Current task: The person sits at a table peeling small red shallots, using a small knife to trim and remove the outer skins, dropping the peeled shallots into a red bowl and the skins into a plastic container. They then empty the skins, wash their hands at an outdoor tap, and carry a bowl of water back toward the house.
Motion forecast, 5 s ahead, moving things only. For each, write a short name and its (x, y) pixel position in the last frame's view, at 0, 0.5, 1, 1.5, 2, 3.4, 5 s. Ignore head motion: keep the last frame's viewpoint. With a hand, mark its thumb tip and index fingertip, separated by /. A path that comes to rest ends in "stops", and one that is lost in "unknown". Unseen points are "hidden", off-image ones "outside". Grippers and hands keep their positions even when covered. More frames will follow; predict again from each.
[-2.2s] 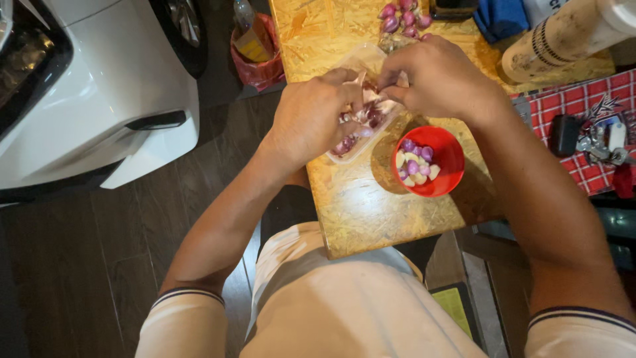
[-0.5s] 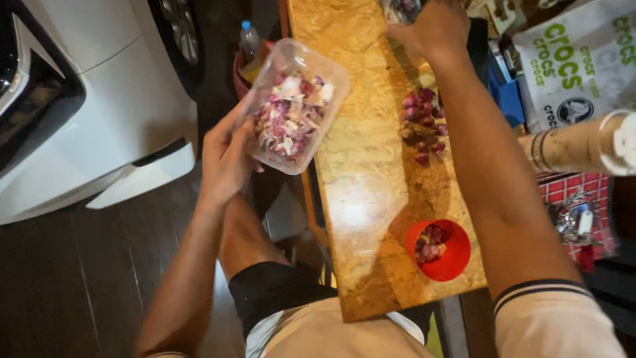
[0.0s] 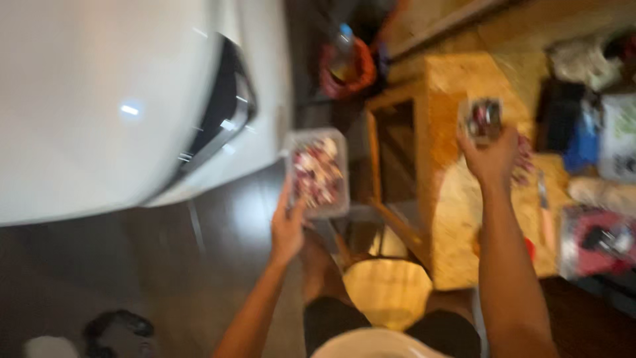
clear plastic container: (318, 173) (311, 153) (308, 130) (326, 122) (325, 116) (326, 102) (352, 74)
square ashtray: (483, 120) (453, 143) (370, 85) (357, 81) (354, 74) (519, 107) hidden
pile of shallot skins: (318, 174) (309, 153) (309, 128) (326, 119) (326, 113) (327, 100) hidden
left hand: (303, 199)/(290, 177) (292, 175)/(282, 150) (301, 142)/(287, 123) (320, 126)/(313, 116) (322, 124)/(311, 113) (318, 110)/(310, 92) (334, 61)/(360, 76)
right hand: (458, 129)/(494, 121) (428, 150)/(485, 133) (350, 108)/(388, 80) (344, 106)/(365, 77) (353, 71)/(351, 81) (491, 178)/(535, 176) (332, 69)/(342, 44)

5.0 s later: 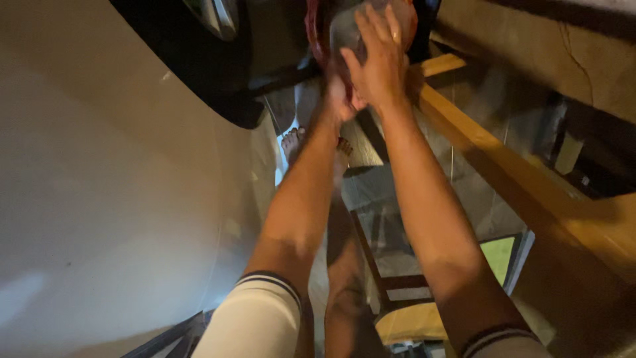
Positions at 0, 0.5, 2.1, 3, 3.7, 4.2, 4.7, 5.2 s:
clear plastic container: (366, 35) (374, 47) (333, 88) outside outside outside outside outside
left hand: (327, 13)/(380, 31) (351, 27)/(384, 52) (304, 98)/(304, 75) (345, 248)/(357, 220) (406, 249)/(416, 221) (433, 238)/(444, 207) (457, 242)/(471, 216) (451, 256)/(469, 232)
right hand: (326, 37)/outside (326, 66)/outside unknown

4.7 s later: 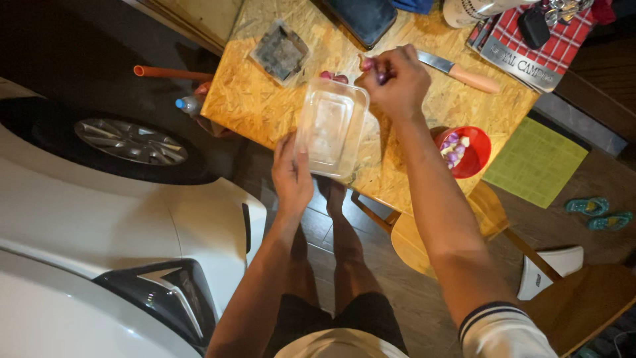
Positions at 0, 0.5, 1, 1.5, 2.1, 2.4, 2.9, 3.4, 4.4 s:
clear plastic container: (332, 129) (354, 129) (359, 135) (366, 135) stops
knife with peach handle: (451, 70) (451, 70) (451, 70) (451, 70) (451, 70) (451, 70) (451, 70) (451, 70) (440, 77)
handful of unpeeled shallots: (381, 74) (396, 90) (356, 123) (362, 126) stops
few loose red shallots: (335, 77) (335, 77) (335, 77) (335, 77) (331, 64) (340, 79) hidden hidden hidden
left hand: (302, 148)/(300, 131) (331, 158)/(323, 139) (333, 167)/(328, 148) (326, 95)/(320, 81) (334, 72)/(332, 52) (348, 86)/(343, 79) (336, 142)/(331, 136) (334, 163)/(326, 145) (358, 101)/(357, 96)
right hand: (372, 62)/(379, 63) (390, 79)/(386, 76) (372, 106)/(374, 92) (390, 90)/(389, 79) (362, 64)/(357, 47) (379, 66)/(388, 59) (350, 157)/(355, 160) (461, 148)/(462, 143) (442, 89)/(457, 74)

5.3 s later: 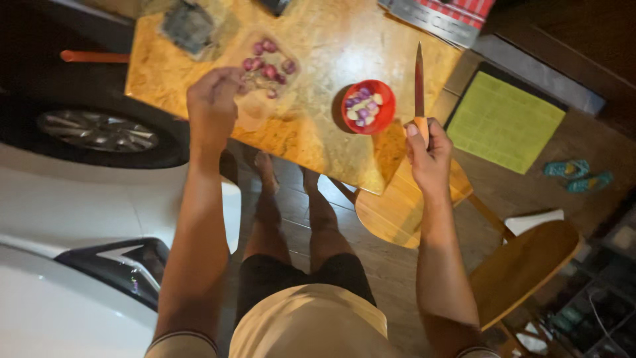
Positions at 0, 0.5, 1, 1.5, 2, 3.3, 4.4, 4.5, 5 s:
knife with peach handle: (420, 111) (344, 109) (307, 108) (301, 85) (300, 81) hidden hidden hidden hidden
left hand: (240, 78)/(244, 73) (259, 100)/(254, 98) (257, 98)/(251, 91) (279, 143)/(277, 139) (205, 156)/(211, 147) outside outside outside outside
right hand: (412, 128)/(411, 134) (348, 117)/(350, 115) (310, 124)/(323, 127) (307, 105)/(324, 93) (316, 128)/(323, 131) (180, 335)/(185, 321) outside outside outside

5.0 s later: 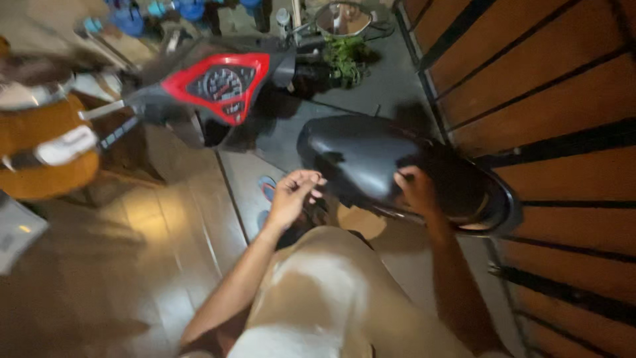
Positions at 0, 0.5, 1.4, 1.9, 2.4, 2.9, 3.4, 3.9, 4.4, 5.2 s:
left hand: (312, 179)/(317, 176) (310, 178)/(315, 179) outside outside outside outside outside outside outside outside
right hand: (393, 175)/(397, 172) (396, 247)/(397, 247) outside outside outside outside outside outside outside outside

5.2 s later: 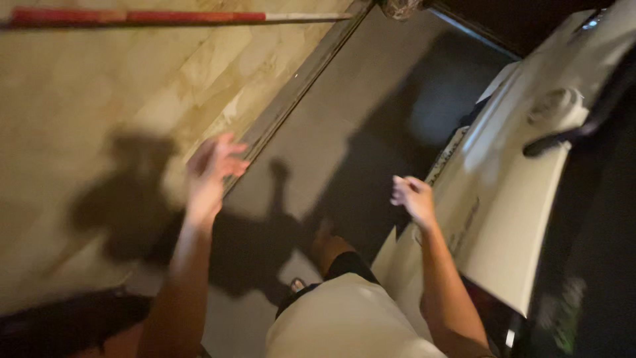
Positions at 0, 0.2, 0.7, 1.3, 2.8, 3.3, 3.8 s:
left hand: (216, 151)/(226, 143) (264, 106)/(268, 101) (305, 76)/(300, 78) (409, 0)/outside unknown
right hand: (394, 177)/(397, 189) (408, 167)/(408, 172) (415, 56)/(422, 56) (423, 14)/(427, 18) (443, 52)/(441, 59) (446, 16)/(445, 22) outside

